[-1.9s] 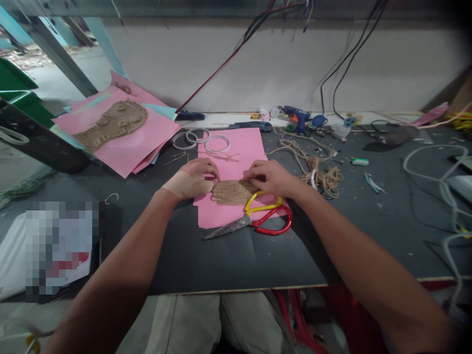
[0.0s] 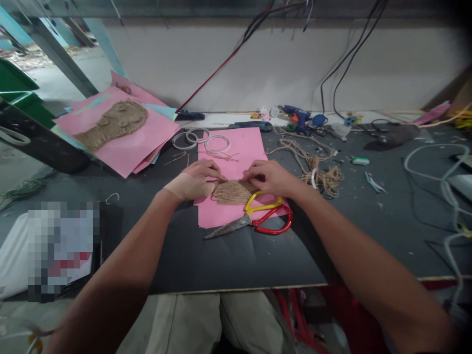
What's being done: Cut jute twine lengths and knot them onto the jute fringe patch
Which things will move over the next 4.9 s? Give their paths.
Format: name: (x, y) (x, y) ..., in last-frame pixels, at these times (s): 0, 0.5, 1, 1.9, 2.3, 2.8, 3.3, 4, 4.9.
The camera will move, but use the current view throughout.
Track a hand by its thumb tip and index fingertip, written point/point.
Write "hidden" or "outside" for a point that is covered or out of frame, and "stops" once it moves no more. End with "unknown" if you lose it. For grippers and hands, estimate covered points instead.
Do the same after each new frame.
left hand: (215, 181)/(227, 182) (220, 182)/(223, 184) (220, 181)/(218, 183) (221, 182)/(220, 182) (224, 183)/(227, 183) (226, 186)/(228, 185) (219, 190)/(218, 184) (220, 183)/(219, 184) (223, 186)/(224, 178)
right hand: (251, 180)/(242, 182) (247, 177)/(248, 174) (251, 178)/(249, 173) (262, 185)/(250, 177) (258, 179)/(248, 176) (242, 183)/(235, 175) (243, 193)/(237, 184) (248, 184)/(242, 181) (237, 195)/(233, 181)

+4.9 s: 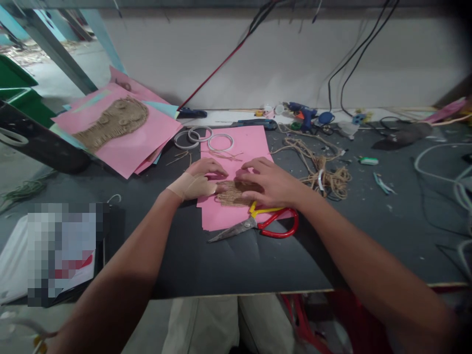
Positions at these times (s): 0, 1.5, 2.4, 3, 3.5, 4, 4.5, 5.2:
left hand: (227, 187)/(228, 179) (226, 176)/(223, 175) (226, 154)/(224, 156) (224, 155)/(223, 157) (224, 155)/(223, 156) (225, 155)/(223, 154) (226, 155)/(223, 155) (230, 159)/(229, 157)
right hand: (242, 197)/(237, 182) (237, 204)/(231, 186) (236, 199)/(228, 184) (236, 197)/(228, 184) (237, 196)/(229, 183) (236, 195)/(228, 183) (237, 192)/(228, 183) (246, 167)/(239, 159)

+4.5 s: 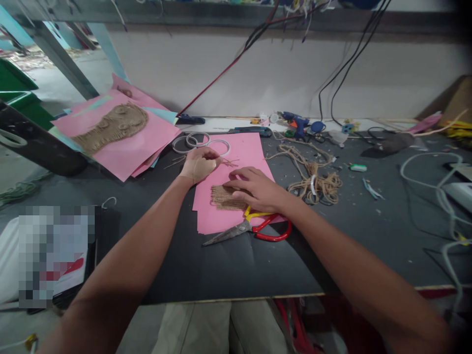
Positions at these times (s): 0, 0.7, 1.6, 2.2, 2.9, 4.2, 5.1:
short jute twine strand: (224, 163) (228, 162) (232, 164) (236, 170) (234, 171) stops
left hand: (222, 160)/(220, 160) (227, 163)/(225, 162) (227, 161)/(225, 160) (224, 161)/(223, 160) (224, 171)/(224, 166) (224, 173)/(222, 171) (227, 181)/(230, 175)
right hand: (232, 195)/(224, 186) (241, 172)/(235, 163) (251, 159)/(240, 162) (251, 166)/(254, 166) (247, 173)/(246, 171) (242, 176)/(243, 174) (244, 175)/(246, 176)

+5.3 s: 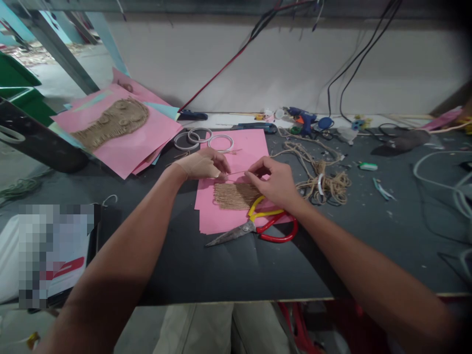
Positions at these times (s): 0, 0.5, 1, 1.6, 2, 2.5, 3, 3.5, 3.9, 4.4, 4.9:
short jute twine strand: (235, 173) (234, 173) (232, 177) (232, 179) (232, 180) (230, 183) (231, 181) (231, 180) (233, 183) stops
left hand: (226, 180)/(228, 176) (220, 184)/(227, 177) (222, 179)/(223, 181) (216, 184)/(221, 181) (216, 184)/(221, 182) (219, 181)/(221, 181) (220, 180)/(216, 182) (220, 182)/(217, 183) (219, 182)/(218, 183) (219, 183)/(224, 185) (219, 183)/(226, 185)
right hand: (248, 174)/(251, 175) (247, 176)/(250, 176) (246, 178)/(241, 174) (246, 178)/(242, 176) (245, 177)/(242, 177) (242, 179)/(237, 179) (244, 177)/(240, 176) (245, 176)/(241, 175) (247, 179)/(245, 180) stops

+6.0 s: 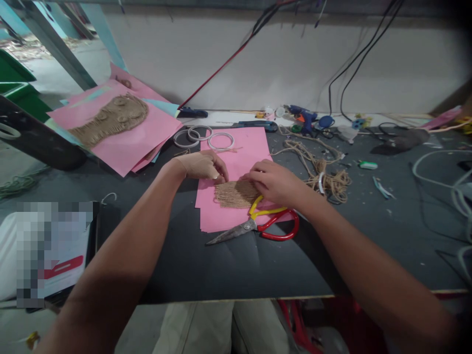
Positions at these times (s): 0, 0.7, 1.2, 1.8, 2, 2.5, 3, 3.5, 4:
left hand: (219, 182)/(226, 184) (219, 181)/(226, 183) (219, 180)/(223, 182) (224, 178)/(225, 178) (223, 174)/(225, 173) (228, 163)/(226, 162) (228, 171)/(227, 170) (229, 173)/(228, 171) (230, 176)/(230, 173)
right hand: (254, 180)/(240, 181) (242, 184)/(233, 182) (231, 193)/(229, 183) (229, 195)/(227, 184) (230, 194)/(228, 185) (230, 194)/(228, 185) (232, 187)/(231, 183) (253, 169)/(251, 168) (250, 179)/(248, 176)

